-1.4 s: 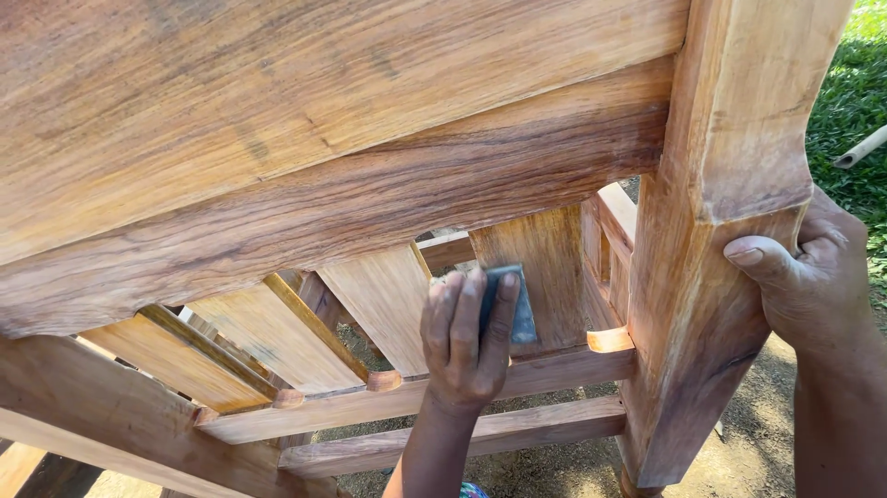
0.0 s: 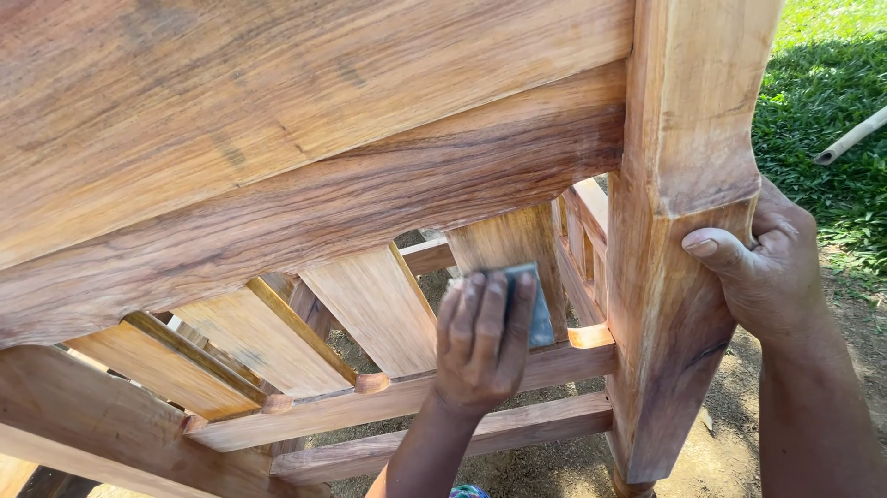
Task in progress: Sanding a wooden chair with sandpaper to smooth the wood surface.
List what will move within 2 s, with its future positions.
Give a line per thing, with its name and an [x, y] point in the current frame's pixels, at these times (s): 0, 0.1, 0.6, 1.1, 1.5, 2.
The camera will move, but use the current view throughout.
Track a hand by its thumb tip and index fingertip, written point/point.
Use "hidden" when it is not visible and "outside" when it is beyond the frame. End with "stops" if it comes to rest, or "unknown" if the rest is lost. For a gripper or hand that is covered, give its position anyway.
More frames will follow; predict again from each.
folded blue-gray sandpaper: [513, 306] [521, 326] [526, 308] [525, 288] [524, 264] [521, 297]
left hand: [521, 303]/[525, 279] [533, 321]/[540, 295] [536, 308]/[544, 275] [540, 293]/[549, 256] [538, 274]/[547, 237] [535, 308]/[542, 277]

